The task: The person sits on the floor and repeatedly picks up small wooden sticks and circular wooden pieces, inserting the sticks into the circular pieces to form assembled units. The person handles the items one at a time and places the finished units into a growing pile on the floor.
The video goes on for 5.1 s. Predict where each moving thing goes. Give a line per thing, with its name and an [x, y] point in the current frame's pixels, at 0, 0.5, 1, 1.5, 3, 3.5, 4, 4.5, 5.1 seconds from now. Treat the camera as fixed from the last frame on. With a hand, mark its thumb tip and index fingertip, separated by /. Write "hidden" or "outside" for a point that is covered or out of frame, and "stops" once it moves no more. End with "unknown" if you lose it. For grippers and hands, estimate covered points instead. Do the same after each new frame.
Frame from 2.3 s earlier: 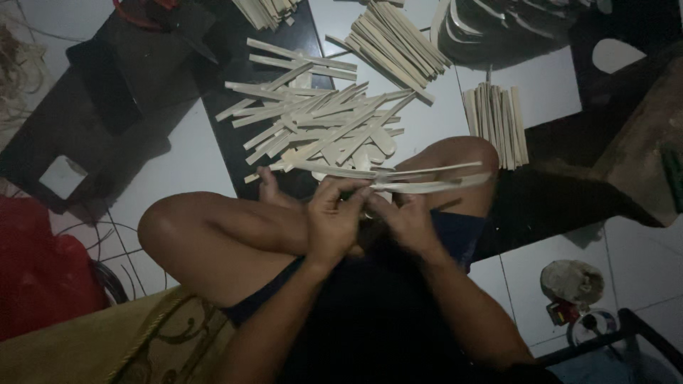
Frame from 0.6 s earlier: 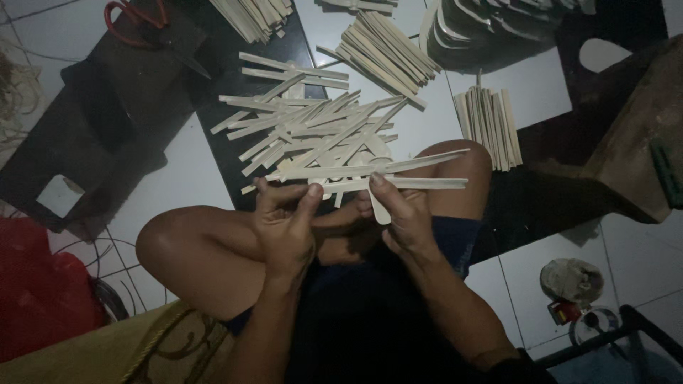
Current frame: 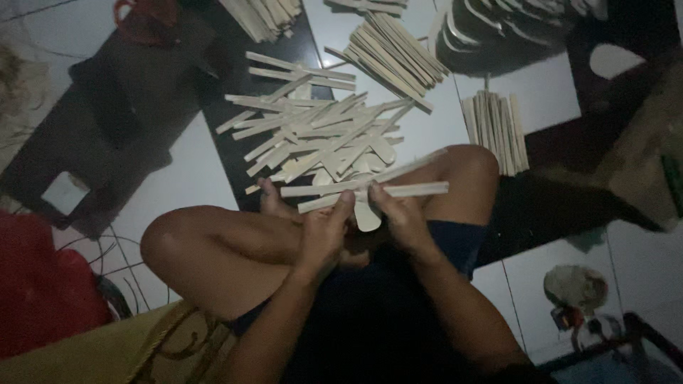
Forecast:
wooden paddle piece with cross sticks: [363, 193] [360, 182] [365, 182] [295, 170] [323, 169] [328, 167] [338, 166] [340, 164] [339, 169]
thin flat wooden stick: hidden hidden hidden hidden [376, 178] [387, 184] [378, 179] [394, 185] [412, 193]
left hand: [351, 190]/[358, 196] [346, 189]/[353, 177] [340, 195]/[354, 185] [283, 177]/[286, 171] [329, 166]/[321, 147] [328, 175]/[320, 158] [319, 169]/[340, 176] [329, 177]/[332, 166] [347, 190]/[350, 186]
right hand: [376, 188]/[364, 188] [367, 176]/[359, 166] [375, 182]/[364, 174] [460, 112]/[468, 108] [356, 159]/[352, 162] [378, 160]/[377, 166] [374, 177]/[373, 166] [377, 173]/[375, 164] [364, 193]/[361, 178]

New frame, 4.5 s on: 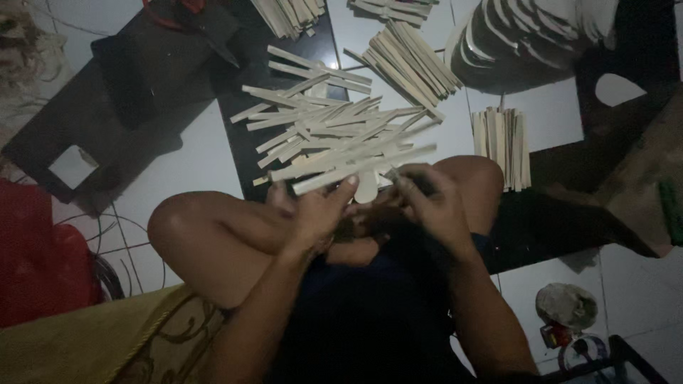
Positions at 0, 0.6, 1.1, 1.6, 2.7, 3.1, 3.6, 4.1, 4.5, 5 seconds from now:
wooden paddle piece with cross sticks: [363, 166] [363, 171] [368, 173] [369, 181] [357, 189] [363, 189] [358, 187] [370, 185] [375, 165] [392, 182]
thin flat wooden stick: [414, 192] [433, 201] [413, 207] [413, 217] hidden hidden hidden hidden hidden [397, 231]
left hand: [352, 178]/[354, 168] [367, 192]/[368, 190] [369, 195]/[369, 187] [375, 200]/[376, 191] [369, 194]/[369, 178] [374, 204]/[377, 193] [367, 191]/[370, 185] [375, 191]/[379, 172] [378, 183]/[378, 171] [382, 196]/[387, 182]
right hand: [400, 179]/[397, 171] [385, 196]/[385, 181] [394, 198]/[392, 191] [393, 202]/[388, 199] [383, 191]/[386, 180] [387, 196]/[385, 193] [384, 190]/[384, 179] [389, 184]/[389, 183] [398, 182]/[398, 173] [397, 199]/[395, 184]

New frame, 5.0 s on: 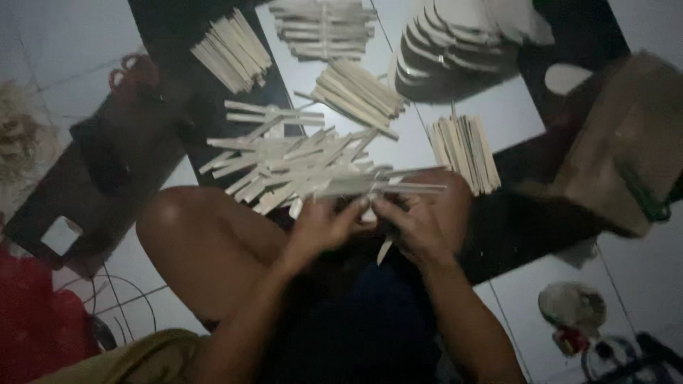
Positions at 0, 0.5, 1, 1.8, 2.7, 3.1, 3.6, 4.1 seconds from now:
wooden paddle piece with cross sticks: [371, 190] [371, 218] [384, 236] [346, 186] [329, 167] [330, 167] [331, 158] [338, 156]
thin flat wooden stick: [388, 237] [390, 265] [394, 284] hidden [360, 181] [354, 178] [349, 171] [343, 171]
left hand: [363, 204]/[367, 191] [356, 234]/[359, 222] [366, 265]/[369, 239] [340, 218]/[341, 199] [318, 183]/[317, 177] [315, 183]/[317, 176] [315, 177]/[314, 175] [298, 180]/[296, 180]
right hand: [381, 205]/[376, 192] [376, 232]/[371, 225] [387, 246]/[388, 228] [356, 212]/[356, 203] [329, 184]/[325, 184] [335, 184]/[328, 181] [331, 169]/[327, 175] [336, 166]/[334, 174]

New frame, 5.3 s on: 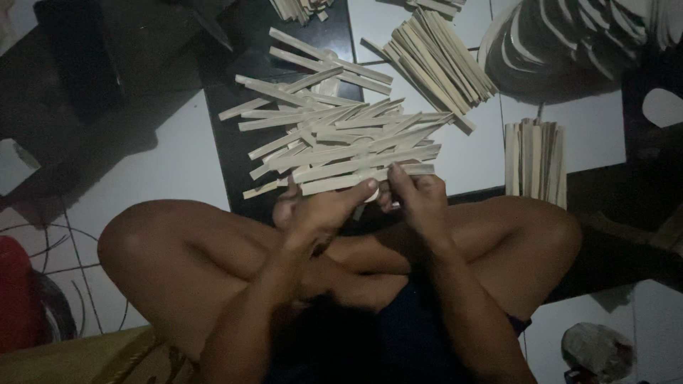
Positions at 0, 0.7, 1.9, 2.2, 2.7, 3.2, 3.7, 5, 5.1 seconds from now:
wooden paddle piece with cross sticks: [365, 163] [353, 159] [299, 126] [309, 115] [381, 156] [417, 139] [410, 122] [392, 108] [380, 119]
thin flat wooden stick: [368, 178] [350, 174] [302, 142] [313, 134] [380, 172] [420, 158] [422, 142] [398, 124] [386, 136]
thin flat wooden stick: hidden hidden outside [439, 61] [403, 190] [421, 207] hidden hidden hidden
black smartphone: [80, 59] [80, 59] [80, 59] [80, 59] [80, 59] [26, 57] outside hidden hidden
left hand: [371, 182]/[368, 174] [329, 151]/[352, 166] [305, 141]/[310, 142] [311, 146]/[313, 133] [371, 193]/[356, 182] [98, 77]/outside outside [88, 160]/[1, 142] [93, 151]/[10, 129]
right hand: [395, 165]/[385, 177] [388, 153]/[402, 142] outside [471, 53]/[473, 53] [389, 188]/[385, 184] [417, 169]/[410, 182] [415, 155]/[414, 166] [402, 139]/[398, 147] [396, 145]/[392, 154]

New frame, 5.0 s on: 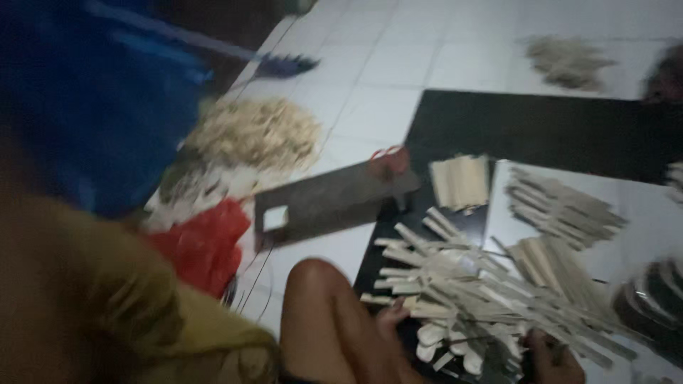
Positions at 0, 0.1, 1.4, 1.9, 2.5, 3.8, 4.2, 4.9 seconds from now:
wooden paddle piece with cross sticks: [536, 304] [522, 309] [529, 317] [546, 302] [505, 334] [512, 334] [514, 337] [518, 340]
thin flat wooden stick: [539, 320] [525, 326] [529, 328] [544, 315] [503, 346] [511, 344] [512, 348] [517, 350]
left hand: [356, 236]/[330, 216] [361, 233]/[336, 213] [363, 208]/[348, 188] [395, 293]/[390, 271] [492, 355]/[482, 357] [511, 356]/[509, 355] [510, 359]/[511, 356] [516, 357]/[517, 347]
right hand: [539, 333]/[534, 341] [532, 337]/[526, 346] [529, 339]/[521, 354] [546, 330]/[533, 327] [523, 374]/[532, 376] [533, 370]/[533, 366] [530, 373]/[523, 365] [529, 364]/[529, 360]

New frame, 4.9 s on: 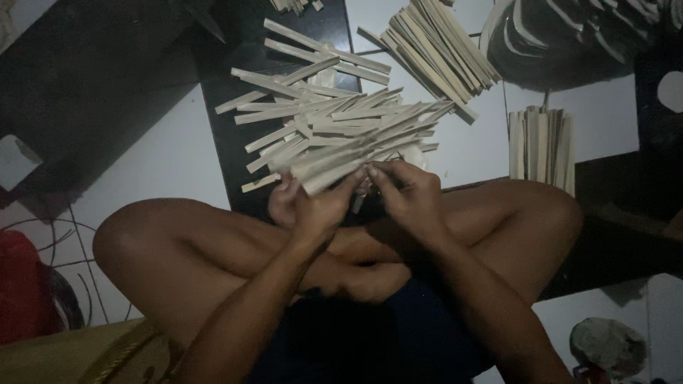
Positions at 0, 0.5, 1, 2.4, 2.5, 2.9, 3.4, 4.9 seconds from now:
wooden paddle piece with cross sticks: [357, 151] [365, 144] [367, 143] [370, 152] [370, 149] [367, 139] [369, 135] [355, 127]
thin flat wooden stick: [361, 159] [364, 157] [367, 156] [372, 158] [372, 158] [368, 152] [369, 150] [360, 142]
thin flat wooden stick: [376, 181] [379, 179] [379, 178] [382, 181] [382, 181] [383, 179] [380, 174] [395, 152]
left hand: [360, 172]/[359, 159] [355, 171]/[353, 173] [358, 169]/[362, 166] [365, 183]/[376, 165] [358, 172]/[361, 168] [358, 168]/[363, 161] [362, 169]/[369, 163] [356, 161]/[358, 158]

